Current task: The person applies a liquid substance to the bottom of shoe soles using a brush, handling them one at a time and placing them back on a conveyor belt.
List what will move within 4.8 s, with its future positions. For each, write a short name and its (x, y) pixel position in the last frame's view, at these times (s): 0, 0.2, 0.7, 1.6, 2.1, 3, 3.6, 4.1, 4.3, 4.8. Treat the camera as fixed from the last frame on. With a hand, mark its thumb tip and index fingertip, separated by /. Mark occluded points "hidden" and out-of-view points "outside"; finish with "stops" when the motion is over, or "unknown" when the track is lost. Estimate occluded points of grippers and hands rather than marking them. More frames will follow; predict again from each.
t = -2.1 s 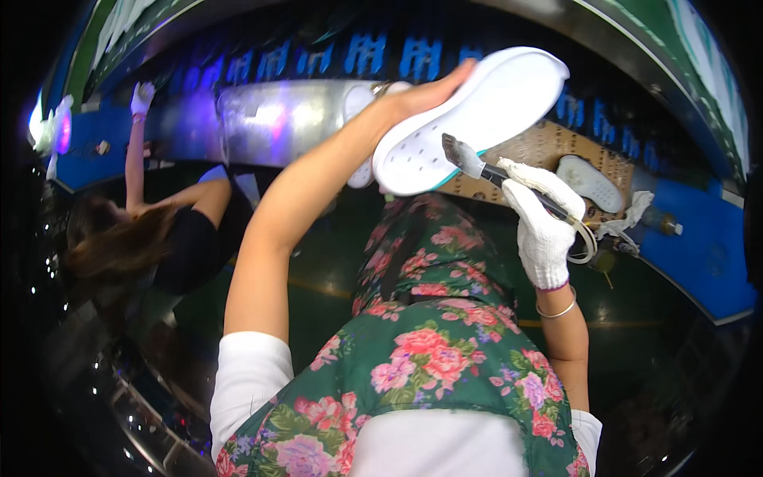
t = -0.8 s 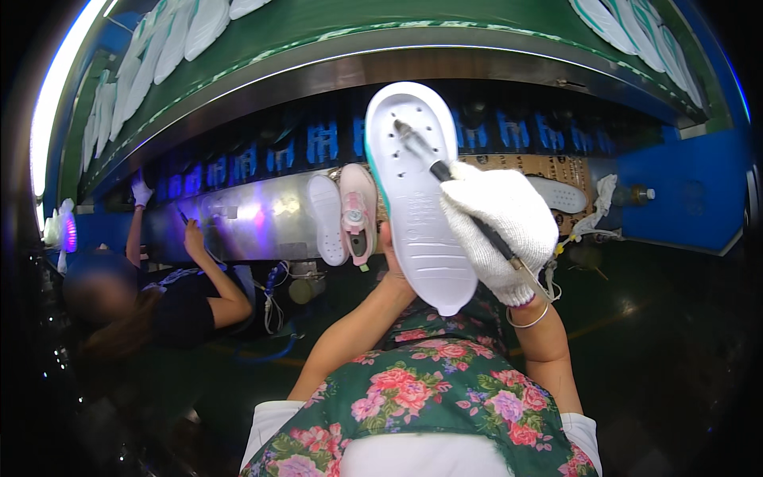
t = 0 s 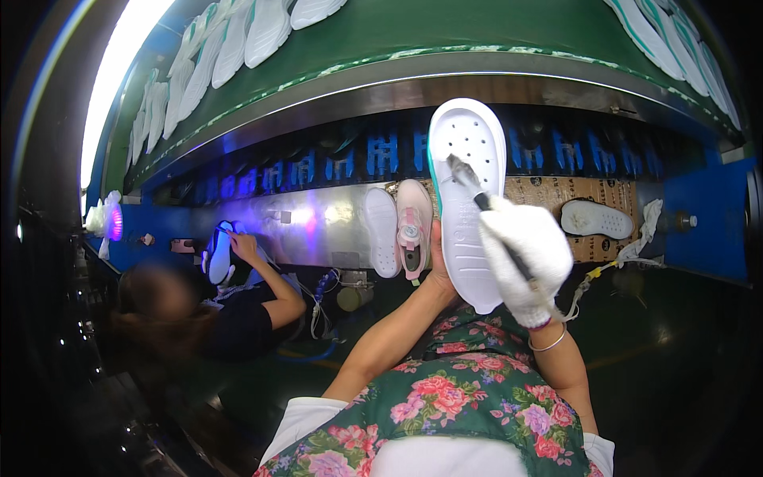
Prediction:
glue brush with feed tube: (483, 202) (466, 215) (441, 237) (445, 261) (433, 280) (516, 190) (561, 229) (513, 248) (501, 248) (472, 237)
white sole with teal stripe: (469, 205) (449, 192) (444, 171) (449, 162) (493, 179) (469, 201) (571, 50) hidden hidden hidden
left hand: (428, 217)/(473, 193) (406, 208)/(468, 180) (382, 189)/(465, 160) (376, 158)/(474, 155) (416, 149)/(488, 170) (416, 193)/(484, 198) outside/(572, 11) (390, 7)/outside (338, 22)/(329, 7) (293, 29)/(284, 15)
right hand: (489, 231)/(491, 219) (482, 240)/(482, 224) (456, 261)/(448, 251) (455, 285)/(447, 277) (448, 303)/(435, 294) (520, 212)/(522, 198) (572, 242)/(576, 227) (523, 250)/(525, 239) (511, 249)/(512, 240) (481, 239)/(482, 230)

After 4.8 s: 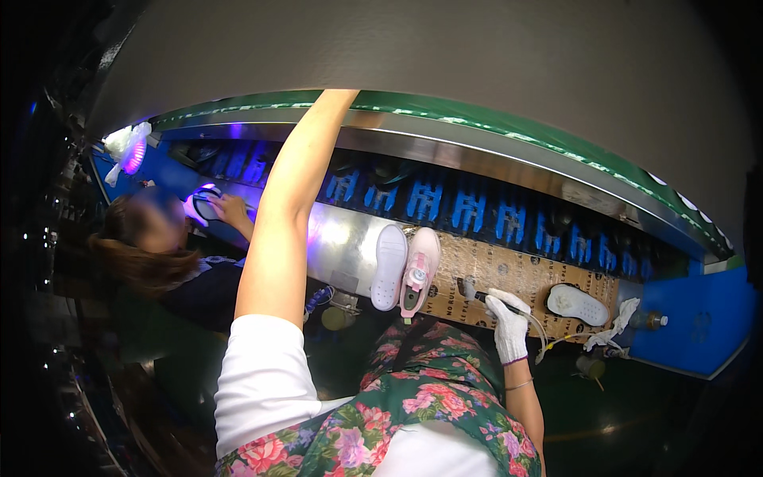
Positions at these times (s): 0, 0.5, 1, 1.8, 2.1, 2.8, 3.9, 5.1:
glue brush with feed tube: (482, 297) (514, 296) (546, 273) (461, 275) (480, 262) (465, 275) (419, 306) (428, 320)
white sole with teal stripe: hidden (376, 49) (336, 238) (442, 294) (461, 298) (440, 288) (403, 231) (463, 254)
left hand: (402, 59)/(399, 41) (364, 72)/(362, 62) (252, 192)/(258, 175) (390, 266)/(465, 269) (420, 279)/(474, 272) (394, 264)/(454, 255) (354, 225)/(441, 234) (452, 202)/(489, 239)
right hand: (490, 300)/(491, 293) (525, 299)/(525, 290) (558, 279)/(556, 262) (471, 295)/(475, 281) (483, 292)/(475, 276) (467, 307)/(466, 294) (426, 335)/(416, 325) (440, 343)/(433, 331)

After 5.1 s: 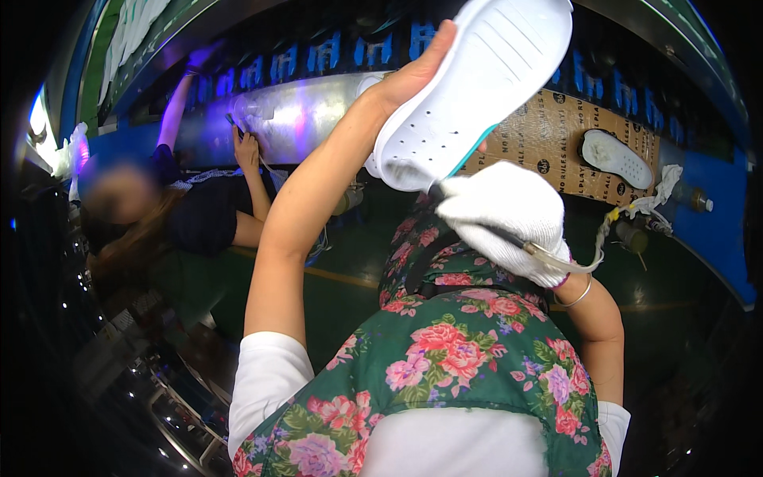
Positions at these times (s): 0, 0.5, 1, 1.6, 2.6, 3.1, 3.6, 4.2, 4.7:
glue brush with feed tube: (439, 192) (445, 174) (445, 176) (456, 180) (509, 140) (535, 67) (486, 107) (458, 140) (476, 143)
white sole with teal stripe: (475, 93) (478, 128) (466, 125) (467, 110) (476, 119) (504, 123) (484, 93) (460, 59) (460, 60)
left hand: (441, 24)/(507, 73) (529, 82)/(501, 100) (528, 87)/(489, 98) (509, 54)/(495, 79) (388, 148)/(450, 111) (443, 148)/(507, 123) (433, 127)/(500, 109) (382, 94)/(486, 65) (373, 85)/(473, 44)
right hand: (461, 222)/(446, 208) (459, 209)/(447, 196) (462, 196)/(454, 179) (476, 194)/(472, 176) (521, 179)/(523, 157) (536, 140)/(535, 96) (508, 155)/(510, 119) (479, 179)/(471, 161) (484, 187)/(479, 169)

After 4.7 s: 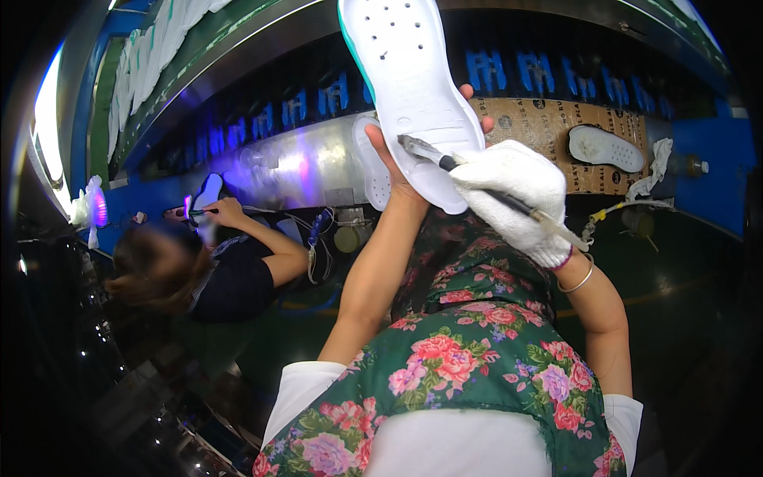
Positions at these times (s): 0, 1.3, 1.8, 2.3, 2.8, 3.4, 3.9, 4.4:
glue brush with feed tube: (448, 163) (444, 190) (505, 72) (506, 131) (478, 157) (449, 149) (436, 127) (420, 152)
white sole with teal stripe: (414, 95) (454, 101) (442, 144) outside outside outside outside hidden
white sole with teal stripe: outside outside outside outside outside (321, 203) (424, 177) (438, 157)
left hand: (355, 129)/(436, 74) (382, 86)/(469, 82) (394, 143)/(465, 127) outside (234, 6)/outside (288, 121)/(310, 102) (378, 160)/(466, 147) (390, 154)/(455, 130)
right hand: (464, 201)/(453, 186) (460, 204)/(457, 191) (508, 115)/(503, 99) (520, 144)/(520, 126) (494, 160)/(493, 147) (471, 161)/(466, 138) (456, 146)/(453, 123) (453, 171)/(438, 154)

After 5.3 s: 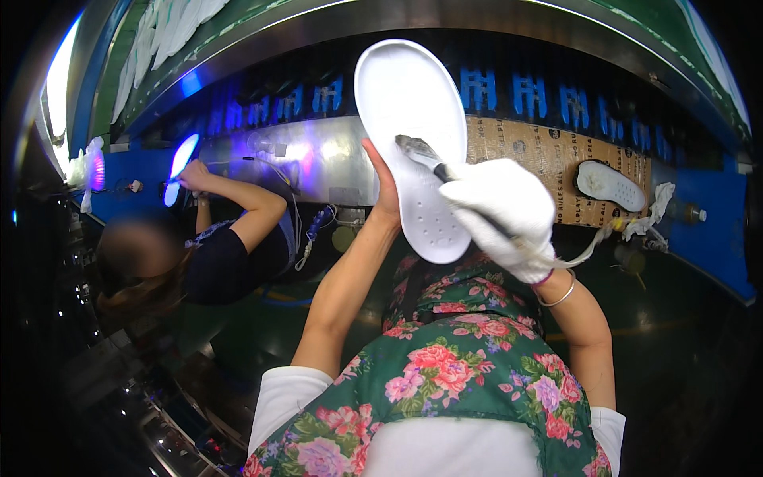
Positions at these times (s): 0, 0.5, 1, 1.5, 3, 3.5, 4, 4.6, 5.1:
glue brush with feed tube: (444, 173) (418, 224) (423, 222) (411, 236) (487, 143) (463, 174) (472, 127) (457, 132) (458, 141)
white sole with teal stripe: (415, 149) (388, 127) (417, 113) (457, 127) (442, 131) (420, 158) (443, 146) (461, 137) (430, 114)
left hand: (350, 142)/(422, 117) (331, 125)/(428, 104) (332, 87)/(448, 83) (432, 67)/(483, 97) (433, 106)/(466, 111) (355, 149)/(427, 123) (388, 171)/(463, 132) (418, 164)/(480, 140) (380, 143)/(458, 109)
right hand: (458, 209)/(448, 195) (439, 246)/(426, 237) (438, 255)/(422, 246) (436, 255)/(422, 245) (502, 158)/(502, 139) (483, 197)/(479, 189) (489, 173)/(481, 148) (472, 170)/(474, 150) (468, 183)/(466, 159)

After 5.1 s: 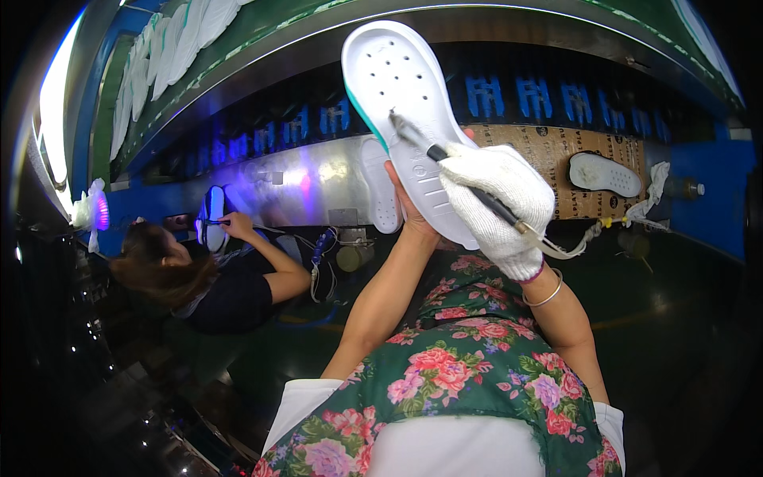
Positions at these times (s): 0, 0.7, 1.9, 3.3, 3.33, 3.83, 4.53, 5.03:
glue brush with feed tube: (438, 154) (432, 191) (425, 227) (466, 196) (468, 198) (460, 196) (450, 195) (459, 200)
white sole with teal stripe: (411, 131) (392, 116) (465, 124) outside stops
left hand: (371, 163)/(442, 121) (347, 150)/(430, 104) (364, 114)/(458, 115) outside outside (255, 6)/outside (244, 15)/(239, 1) (212, 25)/(202, 12)
right hand: (452, 192)/(447, 170) (445, 226)/(434, 215) (444, 242)/(436, 229) (480, 203)/(479, 191) (480, 205)/(479, 193) (470, 202)/(469, 193) (461, 197)/(462, 187) (468, 201)/(469, 192)

